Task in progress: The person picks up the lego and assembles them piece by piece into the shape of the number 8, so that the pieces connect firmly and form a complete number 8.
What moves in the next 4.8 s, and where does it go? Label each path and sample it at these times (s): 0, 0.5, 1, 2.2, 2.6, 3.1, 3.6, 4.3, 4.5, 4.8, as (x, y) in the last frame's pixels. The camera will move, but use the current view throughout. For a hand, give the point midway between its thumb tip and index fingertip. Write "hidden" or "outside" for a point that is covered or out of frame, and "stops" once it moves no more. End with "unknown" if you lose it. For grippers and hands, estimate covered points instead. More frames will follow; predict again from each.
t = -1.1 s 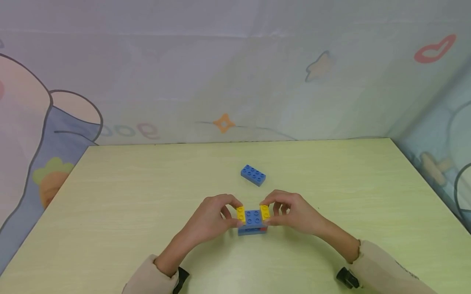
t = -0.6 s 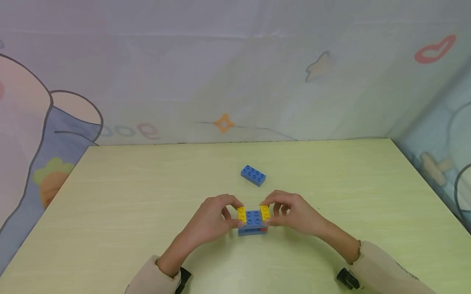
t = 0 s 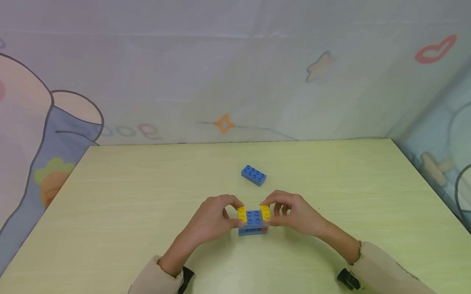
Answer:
blue 2x4 lego brick: (254, 175) (254, 175) (254, 175) (254, 175) (254, 175) (256, 177) (264, 185) (268, 189) (267, 187) (260, 189)
right hand: (261, 210) (260, 210) (260, 210) (263, 184) (259, 180) (259, 182) (266, 187) (272, 188) (271, 188) (266, 189)

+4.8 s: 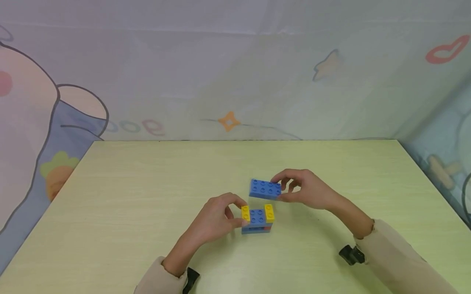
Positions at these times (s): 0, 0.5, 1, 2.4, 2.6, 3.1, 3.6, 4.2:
blue 2x4 lego brick: (265, 189) (258, 207) stops
right hand: (271, 189) (264, 204) (265, 205) stops

